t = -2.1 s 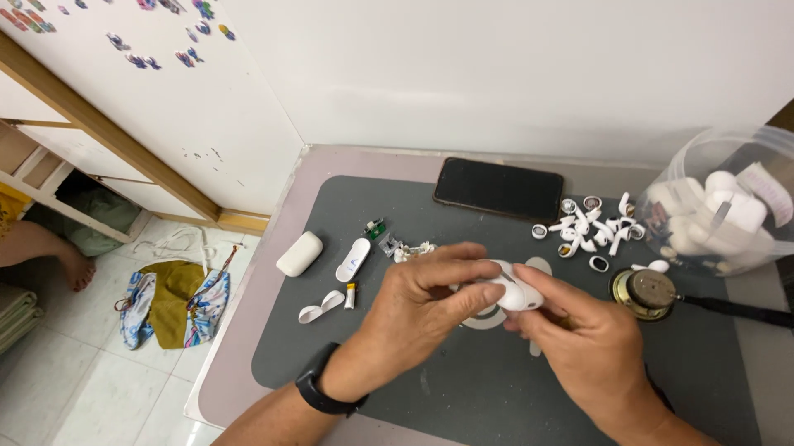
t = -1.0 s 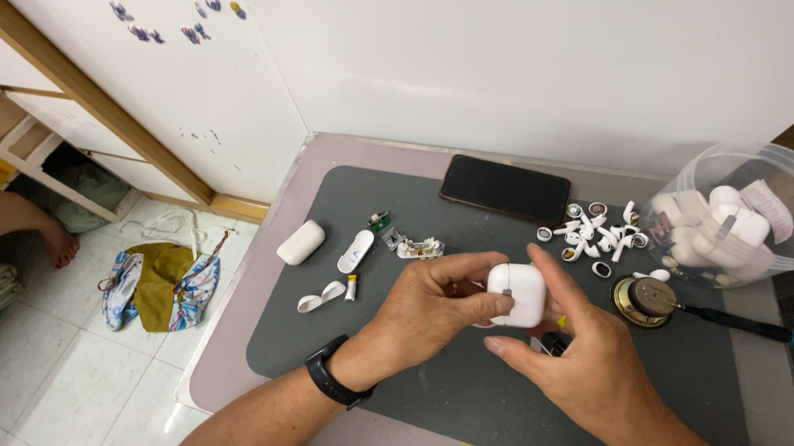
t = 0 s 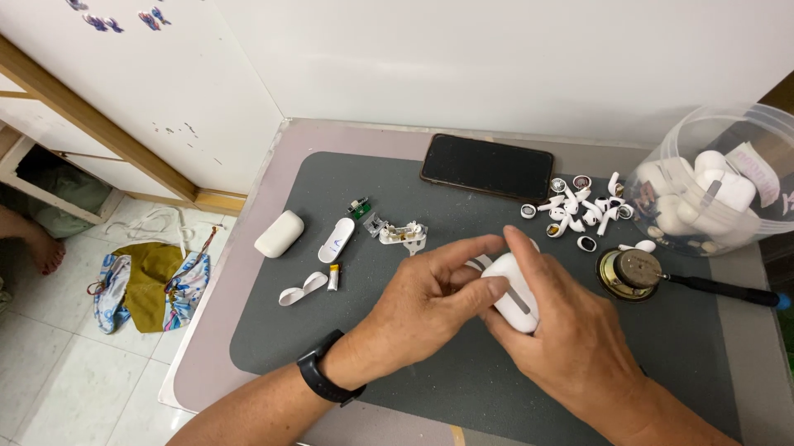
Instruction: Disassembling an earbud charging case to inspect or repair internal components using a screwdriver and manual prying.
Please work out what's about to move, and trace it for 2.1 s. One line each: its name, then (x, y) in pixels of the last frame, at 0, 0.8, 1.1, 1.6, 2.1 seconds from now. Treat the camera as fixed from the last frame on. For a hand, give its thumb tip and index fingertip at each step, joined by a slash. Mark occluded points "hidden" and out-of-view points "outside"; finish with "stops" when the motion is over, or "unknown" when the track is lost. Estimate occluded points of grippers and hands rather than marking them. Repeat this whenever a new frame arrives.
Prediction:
white earbud charging case with metal hinge: (512, 292) (490, 286) (498, 294) (499, 265) (487, 290)
left hand: (503, 284)/(510, 246) (487, 306)/(488, 253) (495, 306)/(498, 258) (497, 286)/(485, 237) (467, 257)/(481, 255)
right hand: (486, 304)/(510, 231) (524, 330)/(506, 244) (513, 291)/(510, 255) (522, 322)/(515, 221) (494, 328)/(483, 305)

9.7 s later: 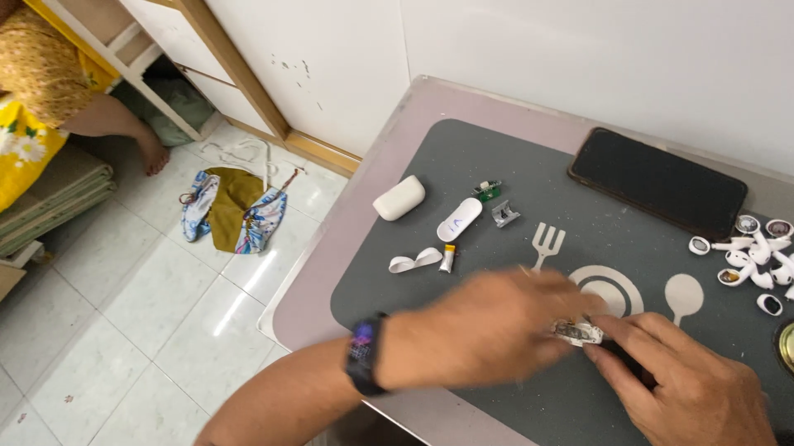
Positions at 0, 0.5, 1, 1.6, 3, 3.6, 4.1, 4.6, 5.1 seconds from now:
small silver battery with yellow tape: (448, 258) (448, 258) (472, 293) (599, 350) (577, 332) (570, 326) (572, 330) stops
small green circuit board: (488, 191) (488, 191) (488, 191) (488, 191) (488, 191) (488, 191) (488, 191) (497, 192) (595, 321)
left hand: (555, 336)/(596, 297) (457, 275)/(443, 256) (471, 294)/(448, 307) (577, 340)/(576, 340) (543, 333)/(572, 324) (537, 339)/(564, 314) (464, 198)/(462, 198) (481, 188)/(469, 198) (578, 328)/(588, 306)
right hand: (599, 335)/(600, 316) (596, 340)/(596, 315) (597, 344)/(594, 321) (598, 346)/(593, 327) (595, 346)/(595, 326) (594, 348)/(598, 329) (594, 355)/(607, 307) (592, 353)/(604, 303) (596, 346)/(604, 316)

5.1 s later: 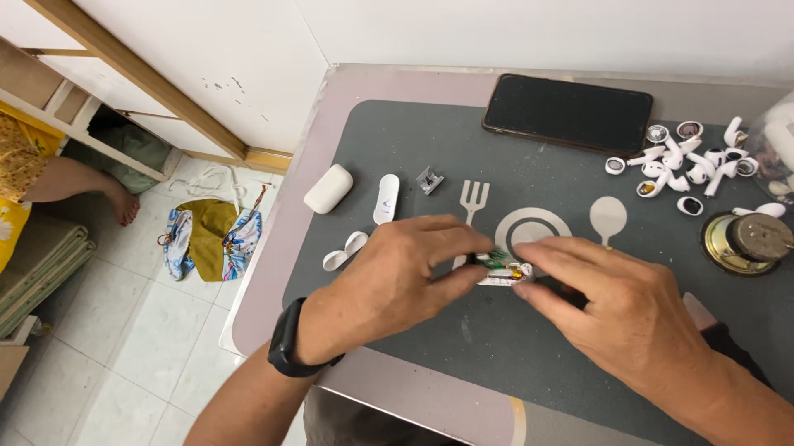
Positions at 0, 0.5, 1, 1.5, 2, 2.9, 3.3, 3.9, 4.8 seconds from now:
white plastic inner case frame: (504, 276) (488, 276) (503, 280) (503, 280) (503, 280) (512, 276) (518, 275) (517, 275) (522, 283)
small green circuit board: (496, 259) (488, 259) (456, 261) stops
left hand: (485, 269)/(493, 247) (476, 264)/(489, 256) (470, 274)/(485, 233) (500, 279)/(512, 259) (504, 284)/(519, 260) (513, 258)/(509, 264) (515, 269)/(516, 277) (515, 253)/(513, 265) (498, 265)/(496, 270)
right hand: (522, 283)/(520, 253) (515, 269)/(510, 274) (528, 265)/(524, 262) (528, 259)/(519, 260) (532, 275)/(524, 265) (528, 287)/(521, 270) (529, 286)/(530, 278) (528, 287)/(524, 272) (532, 287)/(525, 270)

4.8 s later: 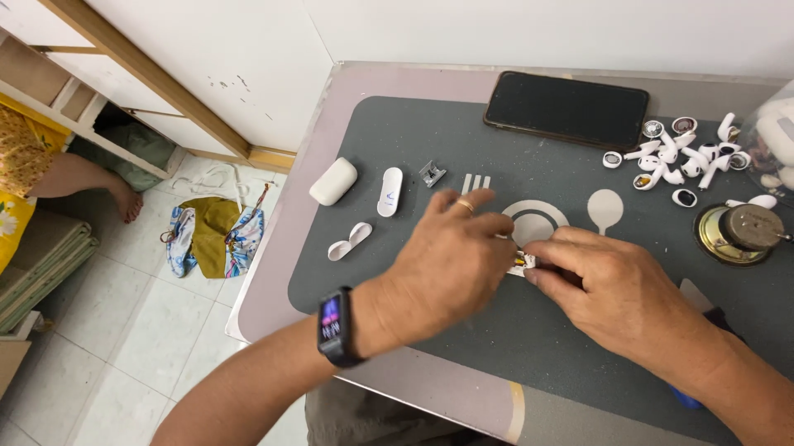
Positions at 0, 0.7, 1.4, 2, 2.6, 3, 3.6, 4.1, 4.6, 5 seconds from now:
white plastic inner case frame: (522, 265) (503, 255) (511, 257) (520, 262) (521, 263) (514, 259) (509, 257) (503, 257) (498, 268) (508, 269)
small green circuit board: (459, 249) (459, 249) (481, 256) (518, 260) (517, 262) (512, 259) (512, 260) (511, 262) (515, 267) (529, 265)
left hand: (499, 253)/(497, 259) (453, 247)/(455, 243) (472, 274)/(479, 269) (502, 262)/(525, 262) (500, 265)/(528, 253) (483, 266)/(506, 251) (504, 275)/(516, 244) (495, 275)/(511, 245) (506, 283)/(519, 242) (510, 292)/(523, 241)
right hand: (532, 275)/(525, 258) (534, 275)/(525, 256) (533, 275)/(523, 254) (533, 275)/(526, 261) (534, 277)/(528, 264) (535, 275)/(522, 251) (536, 278)/(537, 270) (538, 281)/(525, 253) (538, 269)/(520, 257) (552, 253)/(529, 260)

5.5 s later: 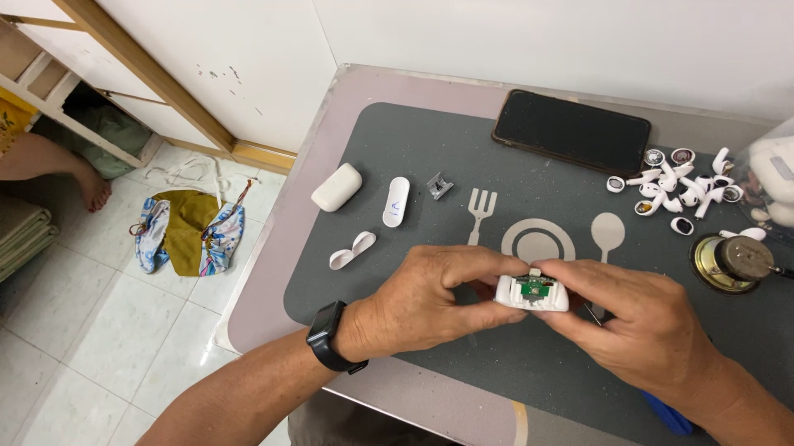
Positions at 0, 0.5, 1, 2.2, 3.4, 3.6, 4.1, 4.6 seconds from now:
white plastic inner case frame: (532, 294) (532, 292) (533, 297) (520, 303) (529, 305) (528, 310) (533, 305) (549, 274)
small silver battery with yellow tape: hidden hidden hidden (516, 298) (530, 300) (527, 303) (538, 282) (537, 240)
small green circuit board: (535, 285) (535, 285) (535, 290) (513, 247) hidden hidden hidden hidden
left hand: (519, 315)/(530, 270) (521, 315)/(532, 269) (524, 317)/(526, 284) (501, 254)/(502, 250) (526, 291)/(532, 298) (525, 296)/(521, 311) (535, 268)/(537, 286) (540, 252)/(544, 225)
right hand: (542, 302)/(541, 267) (542, 297)/(541, 268) (547, 300)/(543, 270) (527, 321)/(520, 295) (538, 314)/(518, 284) (540, 316)/(522, 288) (542, 309)/(522, 303) (549, 291)/(537, 261)

